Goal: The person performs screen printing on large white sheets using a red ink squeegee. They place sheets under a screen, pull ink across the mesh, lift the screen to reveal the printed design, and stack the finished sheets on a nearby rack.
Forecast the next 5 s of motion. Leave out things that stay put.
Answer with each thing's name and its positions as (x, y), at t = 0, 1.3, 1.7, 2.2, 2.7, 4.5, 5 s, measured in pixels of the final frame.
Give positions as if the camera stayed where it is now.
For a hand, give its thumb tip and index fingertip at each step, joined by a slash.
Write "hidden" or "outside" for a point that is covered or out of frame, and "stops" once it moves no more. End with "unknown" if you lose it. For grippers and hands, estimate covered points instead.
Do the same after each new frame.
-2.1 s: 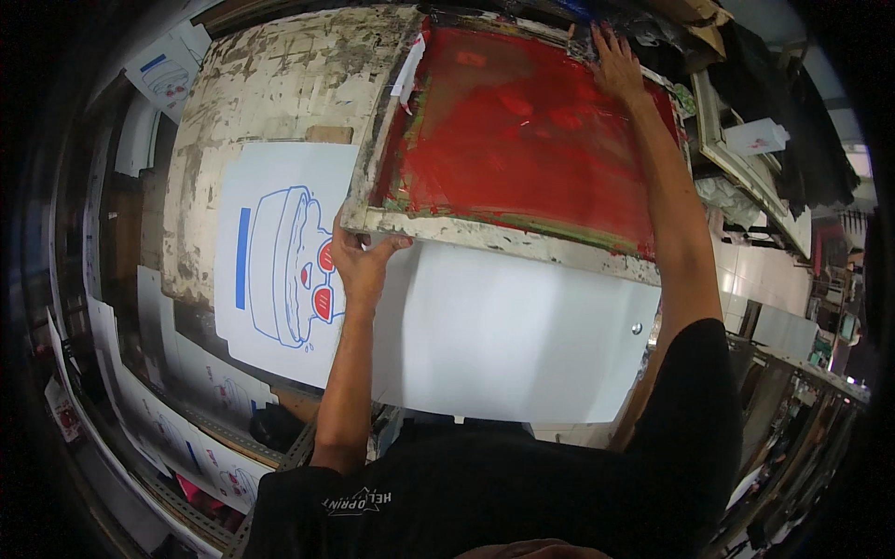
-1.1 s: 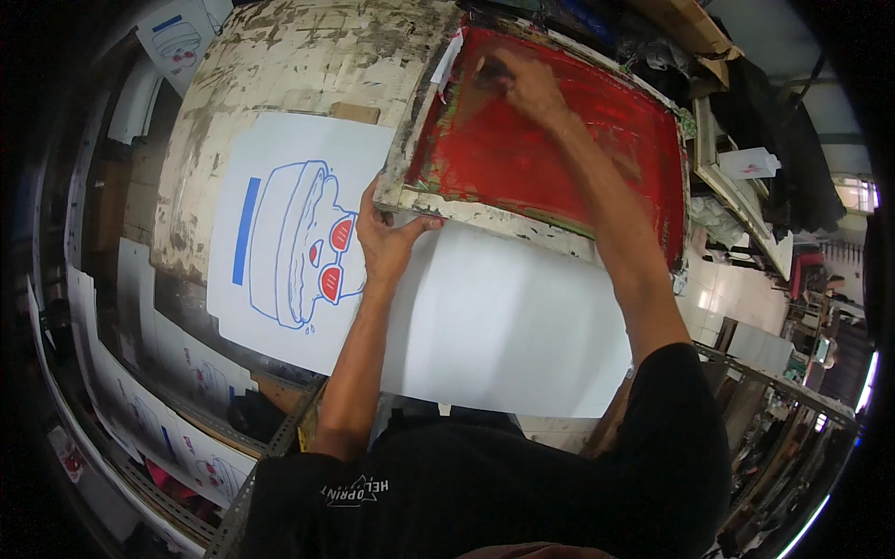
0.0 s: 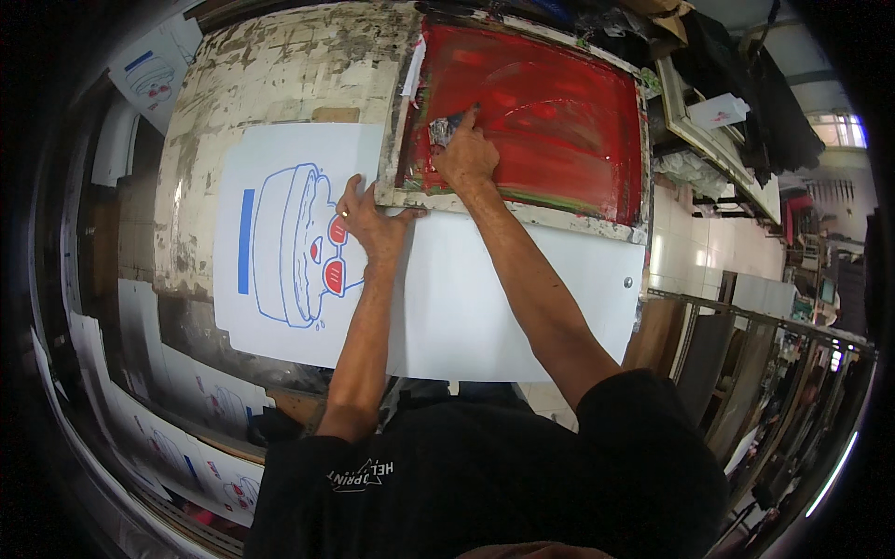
red-inked screen printing frame: (524, 120) (527, 124) (525, 118) (522, 119) (601, 91) (647, 79) (655, 80)
small ink squeegee: (446, 130) (635, 166) (607, 71) (555, 39) hidden hidden hidden
left hand: (417, 213)/(381, 185) (411, 213)/(370, 187) (404, 213)/(368, 185) (382, 204)/(349, 172) (396, 103)/(369, 82) (288, 386)/(308, 375) (301, 389)/(308, 384)
right hand: (435, 151)/(480, 107) (630, 173)/(663, 159) (613, 75)/(623, 53) (561, 37)/(557, 10) (689, 93)/(691, 53) (714, 84)/(720, 66) (718, 82)/(724, 65)

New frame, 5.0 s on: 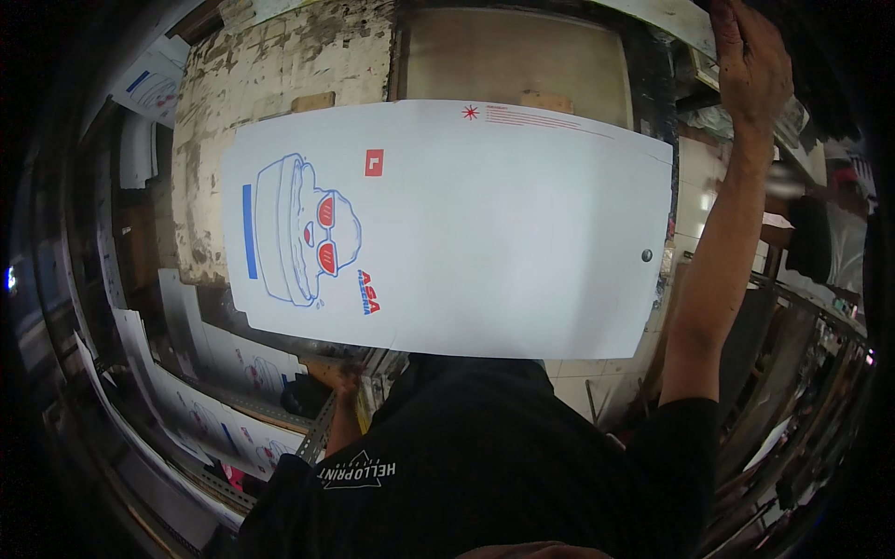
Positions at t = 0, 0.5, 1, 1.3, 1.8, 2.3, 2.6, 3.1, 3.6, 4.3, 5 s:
red-inked screen printing frame: (636, 8) (650, 4) (648, 5) outside outside outside outside outside (548, 11) (522, 86) (523, 101)
large white printed sheet: (447, 226) (447, 226) (447, 226) (453, 232) (444, 231) (440, 233) (439, 227) (465, 235) (458, 262) (433, 320) (428, 312)
left hand: (325, 357)/(333, 352) (276, 313)/(266, 307) (399, 116)/(406, 91) (400, 110)/(405, 91) (389, 111)/(409, 98) (403, 111)/(416, 105) (398, 104)/(415, 96) (388, 114)/(398, 106) (349, 146)/(360, 135) (326, 235)/(341, 230) (318, 214)/(329, 207)
right hand: (721, 3)/outside (725, 1)/outside outside outside unknown

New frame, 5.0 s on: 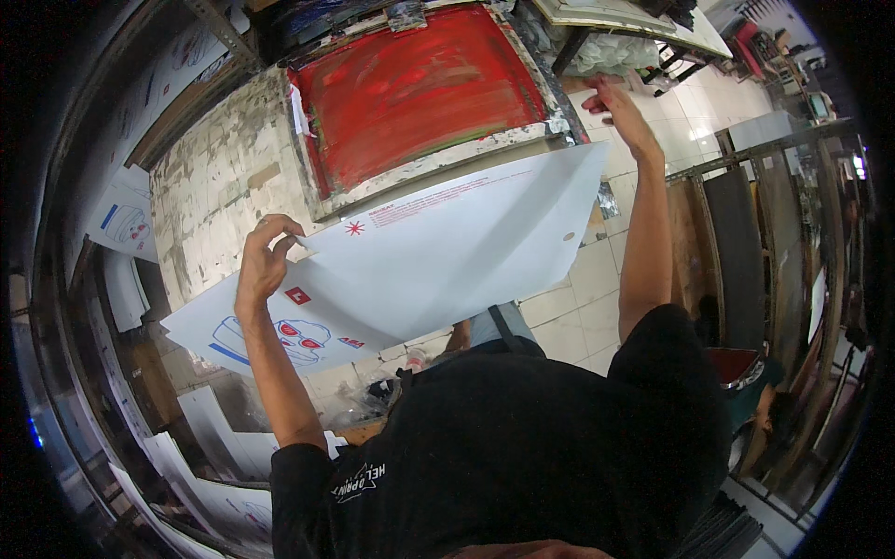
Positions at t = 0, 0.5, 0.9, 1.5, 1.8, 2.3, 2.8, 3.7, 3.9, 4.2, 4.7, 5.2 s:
large white printed sheet: (392, 268) (396, 268) (395, 271) (378, 279) (379, 281) (374, 281) (375, 282) (354, 279) (342, 287) (358, 274) (366, 284) (291, 317)
left hand: (290, 244)/(296, 234) (290, 237)/(296, 231) (293, 234)/(297, 226) (302, 221)/(309, 213) (304, 221)/(309, 213) (301, 219)/(308, 212) (299, 221)/(306, 212) (246, 195)/(250, 181) (240, 186)/(231, 162) (306, 364)/(303, 382) (385, 369)/(383, 334) (304, 388)/(301, 365)
right hand: (584, 85)/(581, 84) (561, 91)/(540, 102) (488, 103)/(489, 108) (501, 90)/(495, 108) (502, 87)/(496, 107) (510, 80)/(502, 98) (535, 81)/(517, 97) (568, 89)/(555, 53) (528, 68)/(520, 46) (513, 63)/(505, 43) (507, 36)/(489, 10) (349, 26)/outside

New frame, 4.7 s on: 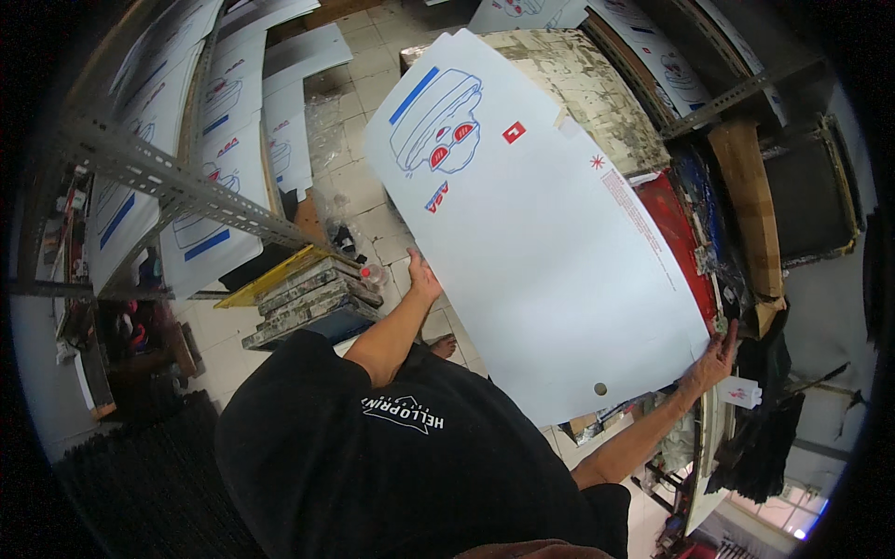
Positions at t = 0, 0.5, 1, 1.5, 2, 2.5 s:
large white printed sheet: (529, 235) (534, 173) (490, 119) (506, 113) (533, 63) outside
left hand: (409, 246)/(440, 244) (390, 160)/(409, 159) (381, 79)/(394, 90) (375, 90)/(396, 95) (370, 95)/(398, 99) (370, 4)/(400, 5)
right hand: (721, 332)/(733, 319) (744, 245)/(759, 234) (678, 189)/(678, 192) (682, 155)/(681, 160) (733, 93)/(734, 92) (703, 116)/(720, 123)

